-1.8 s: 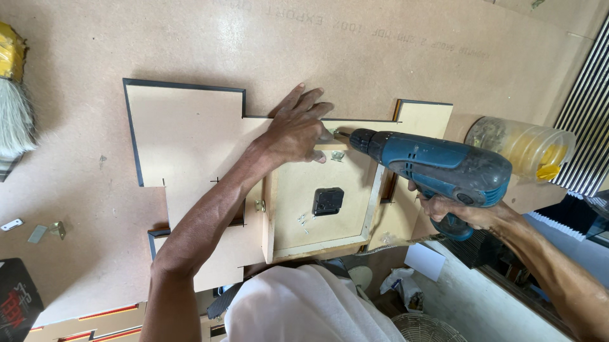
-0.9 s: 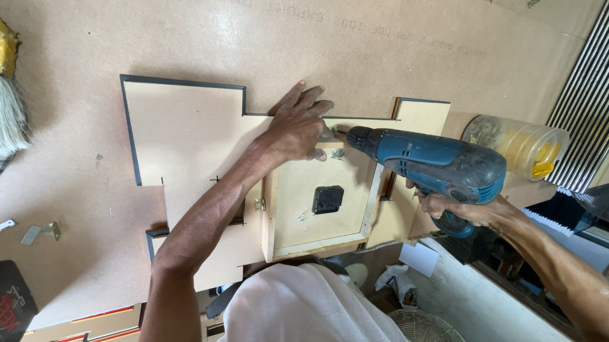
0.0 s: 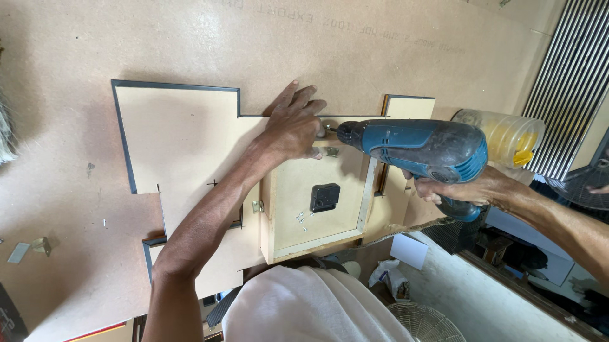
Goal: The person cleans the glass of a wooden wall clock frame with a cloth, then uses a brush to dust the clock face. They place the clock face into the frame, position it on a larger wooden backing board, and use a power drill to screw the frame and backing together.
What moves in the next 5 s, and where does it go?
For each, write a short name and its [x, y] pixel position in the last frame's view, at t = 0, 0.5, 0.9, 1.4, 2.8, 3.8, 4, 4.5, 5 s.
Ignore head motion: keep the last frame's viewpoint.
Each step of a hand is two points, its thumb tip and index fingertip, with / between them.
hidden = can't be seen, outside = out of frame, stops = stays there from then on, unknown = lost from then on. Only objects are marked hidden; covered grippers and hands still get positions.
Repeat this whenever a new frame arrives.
blue power drill: [419, 149] [416, 156] [414, 155] [411, 148] [441, 239] [430, 250] [404, 262] [402, 263] [405, 258]
left hand: [317, 162]/[314, 146] [321, 160]/[312, 146] [321, 160]/[311, 147] [319, 161]/[312, 148] [293, 198]/[287, 193] [300, 196]/[303, 188] [306, 190]/[310, 184] [324, 191]/[332, 190] [331, 189]/[338, 187]
right hand: [416, 193]/[414, 183] [417, 201]/[417, 191] [417, 199]/[410, 185] [410, 190]/[416, 184] [407, 252]/[417, 233] [396, 270]/[403, 246] [376, 287]/[377, 262] [373, 292]/[371, 265] [376, 286]/[374, 261]

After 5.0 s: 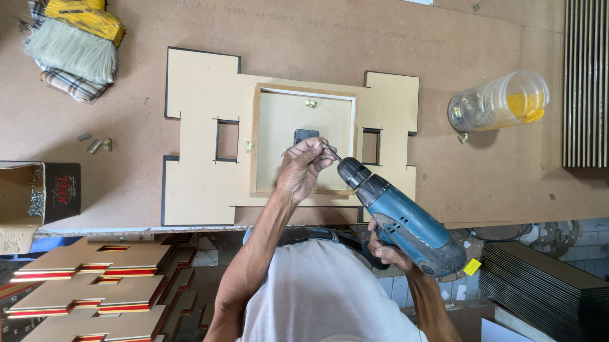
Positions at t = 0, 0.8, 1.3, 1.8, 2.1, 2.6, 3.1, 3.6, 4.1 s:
blue power drill: [404, 221] [412, 221] [408, 212] [402, 201] [385, 197] [378, 188] [357, 182] [345, 179] [337, 177]
small metal screw: [324, 144] [325, 149] [313, 150] [297, 145] [290, 143] [288, 143] [279, 146] stops
left hand: [317, 143]/[325, 144] [322, 148]/[326, 148] [308, 152]/[312, 145] [292, 151]/[295, 139] [259, 148]/[262, 144] [263, 147]/[268, 140] [291, 164]/[270, 147] [294, 174]/[278, 152] [295, 174]/[280, 151]
right hand: [373, 253]/[371, 227] [382, 255]/[377, 228] [381, 252]/[376, 223] [384, 245]/[382, 219] [369, 242]/[365, 211] [360, 236]/[357, 207] [341, 228]/[342, 202] [334, 222]/[330, 200] [323, 218]/[329, 200]

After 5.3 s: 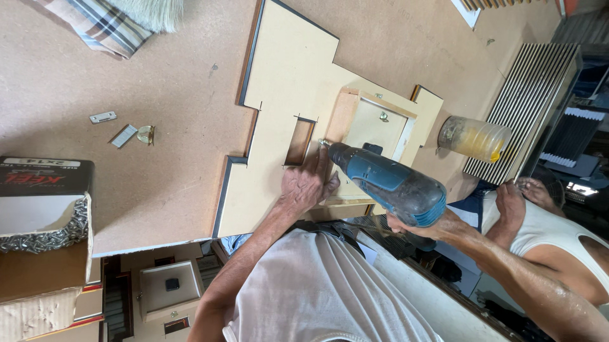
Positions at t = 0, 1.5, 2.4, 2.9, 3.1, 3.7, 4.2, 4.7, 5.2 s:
blue power drill: [388, 181] [385, 169] [434, 206] [447, 244] [434, 247] [417, 229] [415, 214] [410, 211] [431, 205]
left hand: [342, 174]/[323, 140] [331, 160]/[315, 131] [299, 138]/[297, 143] [347, 151]/[351, 144] [367, 161]/[370, 157] [394, 169]/[396, 166] [398, 173]/[399, 171] [396, 175]/[397, 174] [399, 181]/[403, 168]
right hand: [383, 219]/[387, 216] [375, 212]/[370, 193] [408, 217]/[414, 200] [422, 230]/[432, 228] [413, 238]/[424, 237] [399, 239]/[404, 230] [418, 215]/[402, 221] [410, 208]/[397, 215] [421, 225]/[410, 213]

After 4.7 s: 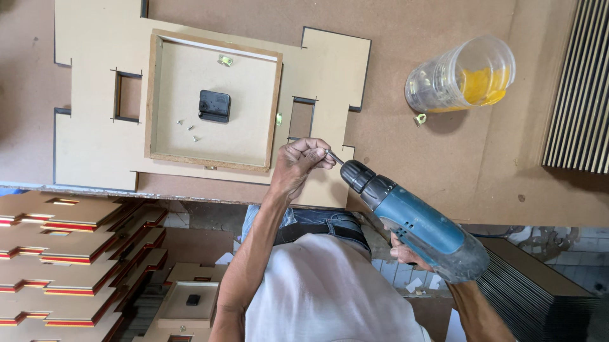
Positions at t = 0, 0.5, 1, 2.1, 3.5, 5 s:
blue power drill: [416, 223] [427, 203] [413, 161] [378, 146] [368, 139] [396, 153]
small metal screw: [327, 150] [312, 144] [309, 126] [295, 125] hidden hidden
left hand: [323, 150]/[328, 150] [314, 153]/[312, 133] [306, 159]/[287, 130] [315, 162]/[287, 130] [311, 156]/[288, 133] [309, 151]/[287, 123]
right hand: [419, 220]/[392, 228] [409, 235]/[395, 218] [395, 205]/[382, 183] [366, 183]/[359, 167] [368, 178]/[363, 166] [380, 194]/[374, 173]

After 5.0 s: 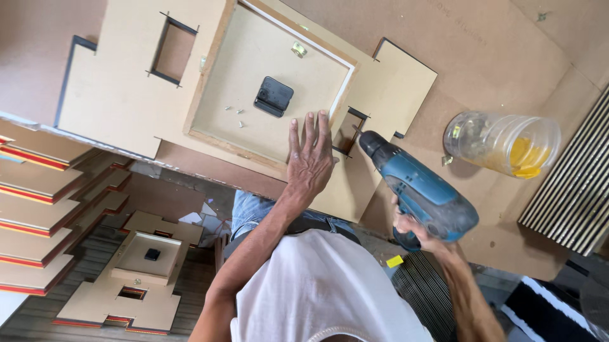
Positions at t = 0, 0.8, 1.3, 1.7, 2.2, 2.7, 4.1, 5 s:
blue power drill: [422, 189] [416, 212] [416, 220] [414, 215] [418, 215] [431, 211] [428, 215] [409, 239]
left hand: [334, 156]/[323, 123] [228, 93]/[229, 92] [238, 101]/[238, 106] [265, 95]/[260, 89] [254, 80]/[258, 92] [260, 90]/[263, 99] [291, 119]/[289, 117] [339, 150]/[342, 152]
right hand: [395, 221]/[395, 199] [380, 235]/[388, 210] [379, 243]/[385, 218] [380, 239]/[384, 214] [383, 241]/[385, 213] [395, 234]/[394, 206] [391, 239]/[394, 212] [377, 272]/[373, 239]

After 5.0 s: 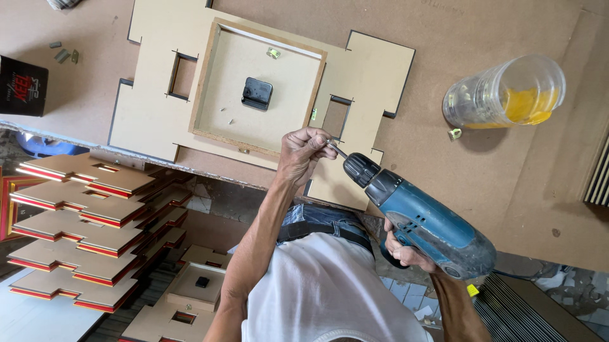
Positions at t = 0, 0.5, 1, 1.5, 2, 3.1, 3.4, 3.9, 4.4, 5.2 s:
blue power drill: [422, 219] [421, 216] [422, 197] [401, 159] [386, 149] stops
small metal screw: [329, 142] [332, 140] [336, 137] [325, 117] [315, 117] [310, 119] [309, 120] stops
left hand: [323, 132]/[329, 135] [328, 132]/[332, 135] [332, 139]/[335, 133] [313, 124]/[301, 80] [308, 116]/[299, 76] [302, 118]/[300, 78] [301, 120]/[299, 80] [301, 122]/[298, 82] [302, 125]/[299, 84] [301, 128]/[300, 89]
right hand: [390, 258]/[384, 225] [436, 225]/[391, 223] [400, 237]/[389, 210] [388, 191]/[371, 175] [381, 177]/[360, 166] [380, 174]/[359, 166] [380, 175]/[359, 167] [381, 176]/[360, 168] [379, 177]/[360, 168] [379, 180]/[366, 173]

